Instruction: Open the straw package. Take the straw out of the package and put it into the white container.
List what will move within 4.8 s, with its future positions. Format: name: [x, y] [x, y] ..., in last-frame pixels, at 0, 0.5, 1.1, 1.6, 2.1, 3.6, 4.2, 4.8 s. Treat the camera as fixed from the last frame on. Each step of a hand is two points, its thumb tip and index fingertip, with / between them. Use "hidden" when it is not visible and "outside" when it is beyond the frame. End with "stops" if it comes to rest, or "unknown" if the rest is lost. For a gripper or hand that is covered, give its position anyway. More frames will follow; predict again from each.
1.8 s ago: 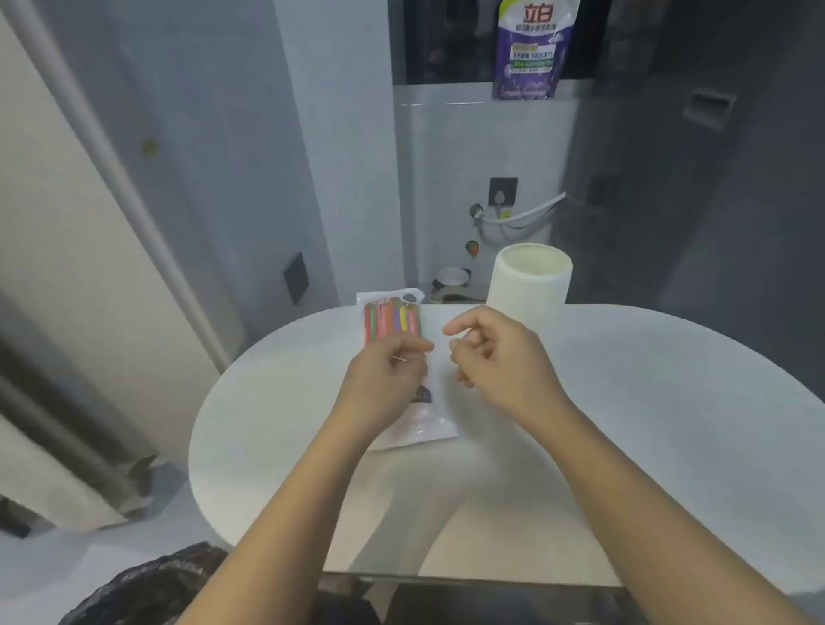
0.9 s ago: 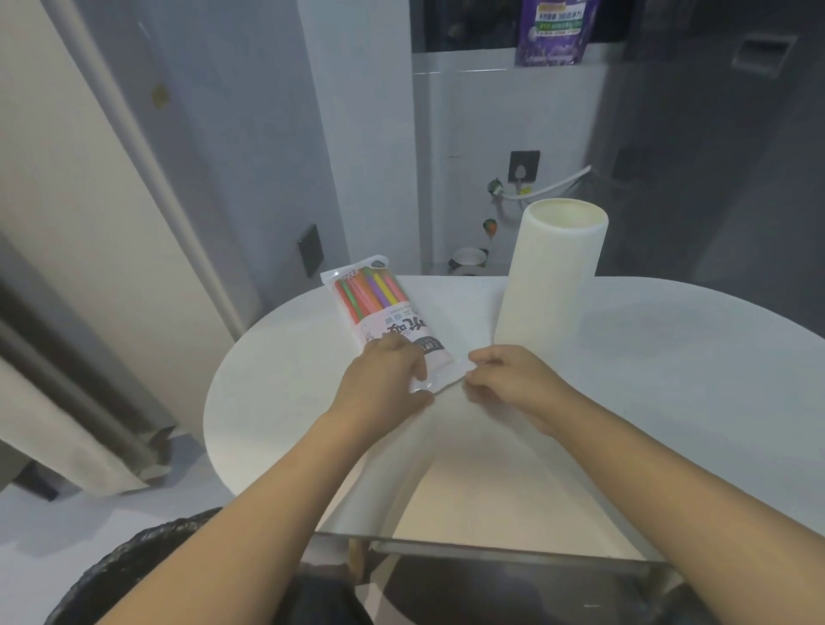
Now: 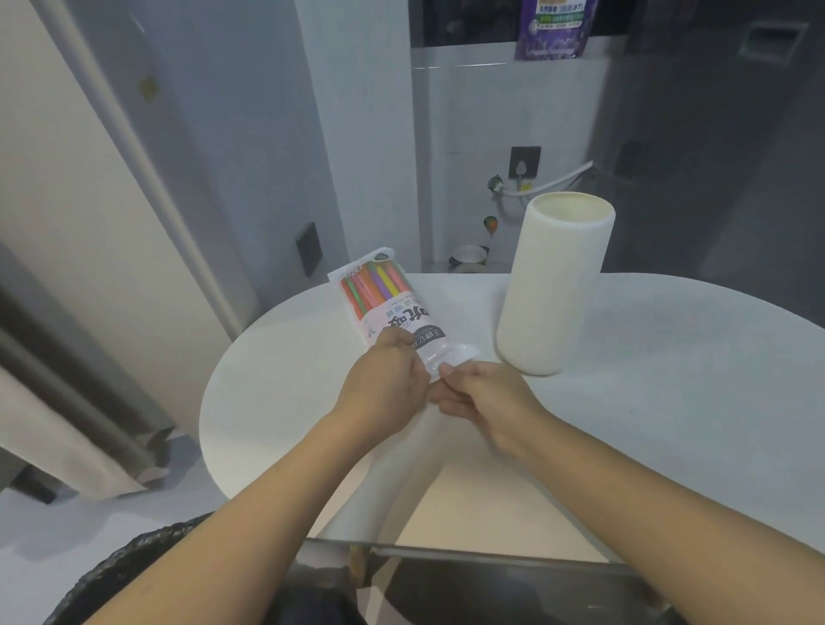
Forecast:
plastic straw package: [397, 316] [395, 303] [403, 288] [394, 286] [396, 296] [342, 222] [313, 290] [315, 306]
bunch of orange, pink and green straws: hidden hidden hidden hidden hidden hidden [470, 312] [486, 288]
left hand: [418, 360]/[411, 366] [415, 361]/[414, 365] [410, 344]/[413, 348] [380, 321]/[381, 324] [408, 323]/[405, 325] [424, 264]/[375, 231] [363, 269]/[353, 267] [370, 281]/[359, 276]
right hand: [440, 367]/[439, 379] [425, 362]/[431, 375] [424, 347]/[431, 353] [440, 348]/[454, 353] [447, 316]/[433, 297] [475, 317]/[445, 344] [478, 288]/[477, 297] [528, 269]/[522, 274]

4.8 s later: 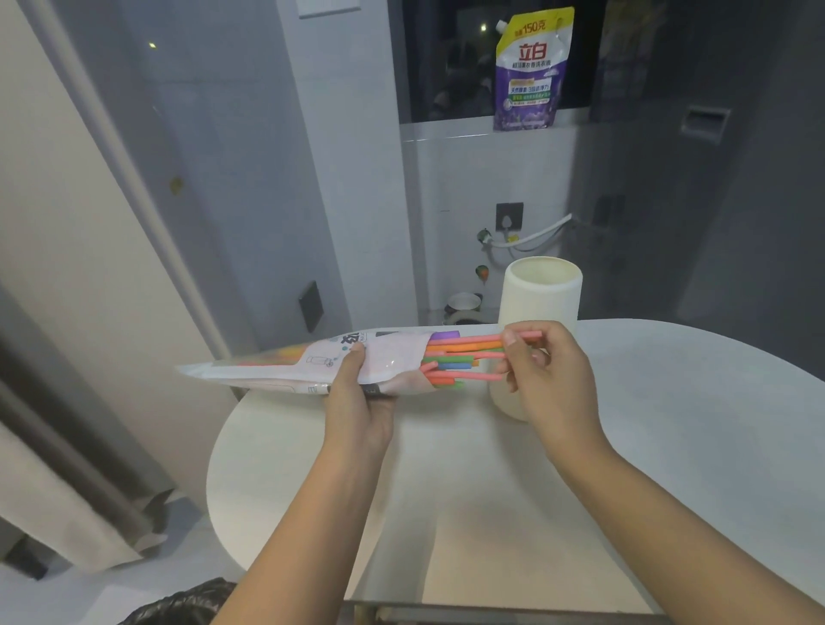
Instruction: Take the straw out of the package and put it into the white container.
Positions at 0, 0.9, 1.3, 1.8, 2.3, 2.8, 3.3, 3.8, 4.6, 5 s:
plastic straw package: [320, 366] [333, 370] [331, 372] [336, 376] [346, 373] [344, 368] [337, 371] [326, 370] [310, 353] [310, 360]
bunch of orange, pink and green straws: [474, 345] [533, 328] [537, 311] [598, 184] [699, 72] [584, 201] [555, 251] stops
bunch of purple, orange and blue straws: hidden hidden hidden hidden hidden hidden hidden hidden [463, 346] [487, 338]
left hand: [369, 342]/[359, 336] [375, 346]/[371, 339] [381, 348]/[376, 340] [389, 350]/[386, 343] [399, 351]/[405, 341] [394, 348]/[391, 340] [392, 347]/[389, 337] [383, 343]/[376, 333] [366, 335]/[364, 324] [369, 342]/[363, 330]
right hand: [510, 328]/[505, 333] [533, 287]/[505, 280] [577, 242]/[581, 290] [638, 47]/[642, 101] outside [589, 111]/[570, 165] [529, 214]/[538, 237] [509, 219]/[514, 197] [485, 328]/[483, 337] [505, 313]/[503, 344]

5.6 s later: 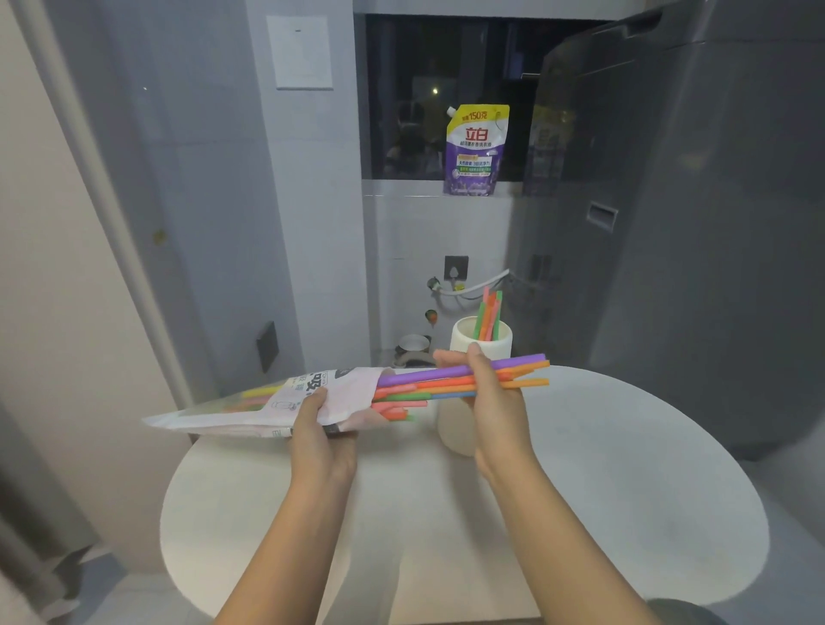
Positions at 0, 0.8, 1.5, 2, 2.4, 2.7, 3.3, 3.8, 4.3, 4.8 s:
bunch of purple, orange and blue straws: [451, 380] [537, 268] [601, 197] [568, 213] [520, 259] [494, 296] [478, 328] [481, 315] hidden hidden
left hand: [331, 389]/[323, 376] [337, 395]/[326, 387] [340, 395]/[330, 383] [345, 393]/[339, 381] [343, 394]/[336, 383] [344, 391]/[337, 383] [344, 393]/[337, 385] [339, 391]/[332, 382] [338, 384]/[332, 370] [332, 387]/[319, 377]
right hand: [472, 347]/[441, 353] [589, 162]/[566, 218] [654, 83]/[625, 138] [597, 116]/[582, 165] [524, 185]/[511, 225] [478, 245]/[491, 268] [476, 277]/[470, 293] [466, 292]/[460, 270] [416, 391]/[420, 366] [434, 386]/[430, 396]

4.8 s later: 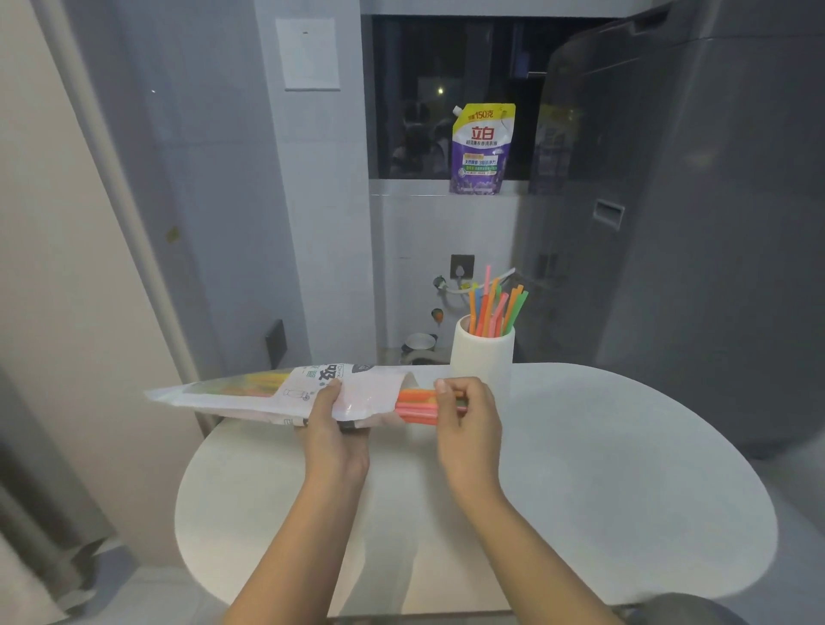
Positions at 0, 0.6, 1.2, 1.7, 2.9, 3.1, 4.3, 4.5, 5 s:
plastic straw package: [286, 394] [283, 398] [284, 408] [291, 410] [287, 412] [288, 411] [286, 398] [285, 396] [298, 373]
bunch of mostly pink and red straws: [420, 406] [437, 402] [443, 382] [495, 337] [574, 245] [539, 267] [482, 318] stops
bunch of orange, yellow and green straws: hidden hidden hidden hidden hidden hidden [423, 394] [422, 398] [436, 418]
left hand: [341, 381]/[328, 372] [340, 384]/[325, 374] [329, 385]/[323, 377] [334, 388]/[329, 380] [337, 391]/[331, 379] [338, 391]/[333, 378] [342, 382]/[343, 367] [341, 382]/[339, 367] [356, 372]/[334, 355]
right hand: [441, 381]/[437, 391] [438, 370]/[433, 365] [487, 332]/[468, 309] [584, 248]/[565, 301] [643, 128]/[609, 188] [576, 167]/[556, 214] [494, 319]/[475, 304] [500, 361]/[475, 343] [443, 393]/[443, 412]

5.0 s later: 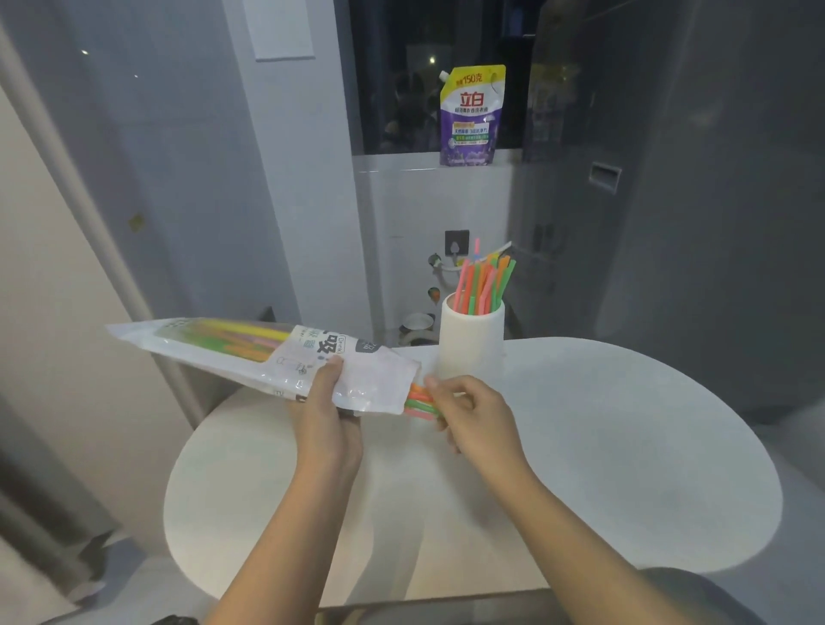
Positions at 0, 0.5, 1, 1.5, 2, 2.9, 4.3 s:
plastic straw package: [277, 362] [264, 389] [284, 388] [283, 396] [283, 405] [288, 396] [286, 393]
bunch of orange, yellow and green straws: [423, 402] [424, 380] [452, 387] [485, 358] [541, 210] [521, 201] [476, 228]
left hand: [338, 358]/[315, 341] [325, 372]/[312, 360] [348, 373]/[342, 360] [337, 378]/[328, 364] [335, 384]/[329, 371] [336, 379]/[332, 368] [335, 375]/[327, 363]
right hand: [429, 376]/[431, 396] [478, 355]/[471, 366] [453, 360]/[440, 343] [498, 313]/[467, 347] [574, 111]/[540, 165] [543, 110]/[511, 150] [458, 201]/[455, 236]

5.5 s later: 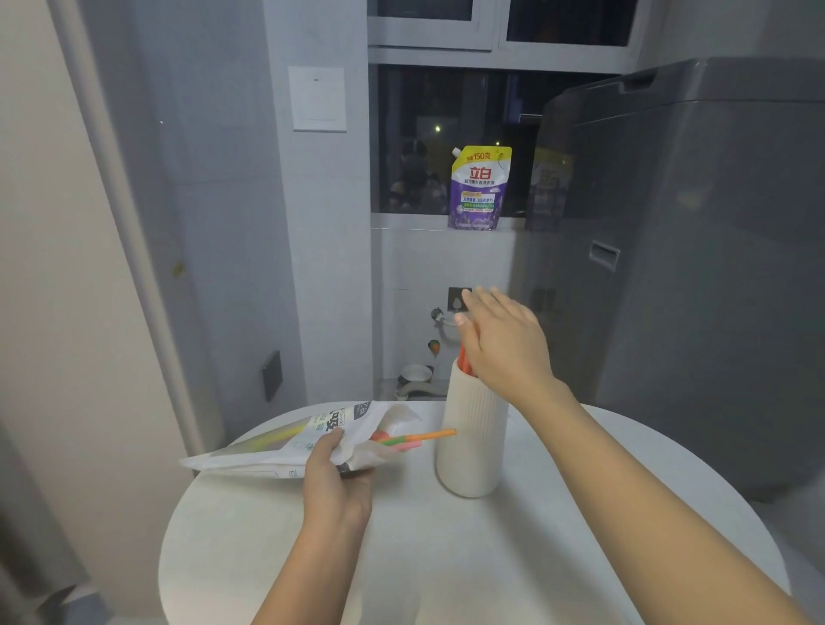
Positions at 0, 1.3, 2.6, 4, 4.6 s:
plastic straw package: [299, 443] [288, 391] [291, 434] [329, 454] [321, 452]
bunch of green, purple and yellow straws: hidden hidden [454, 443] [514, 351] [583, 264]
single wide pink straw: hidden [462, 450] [516, 513] stops
left hand: [351, 428]/[346, 418] [366, 404]/[342, 377] [355, 431]/[337, 411] [376, 443]/[372, 427] [367, 440]/[359, 427]
right hand: [461, 314]/[465, 291] [465, 448]/[440, 449] [492, 431]/[485, 436] [546, 265]/[536, 314] [631, 163]/[620, 208]

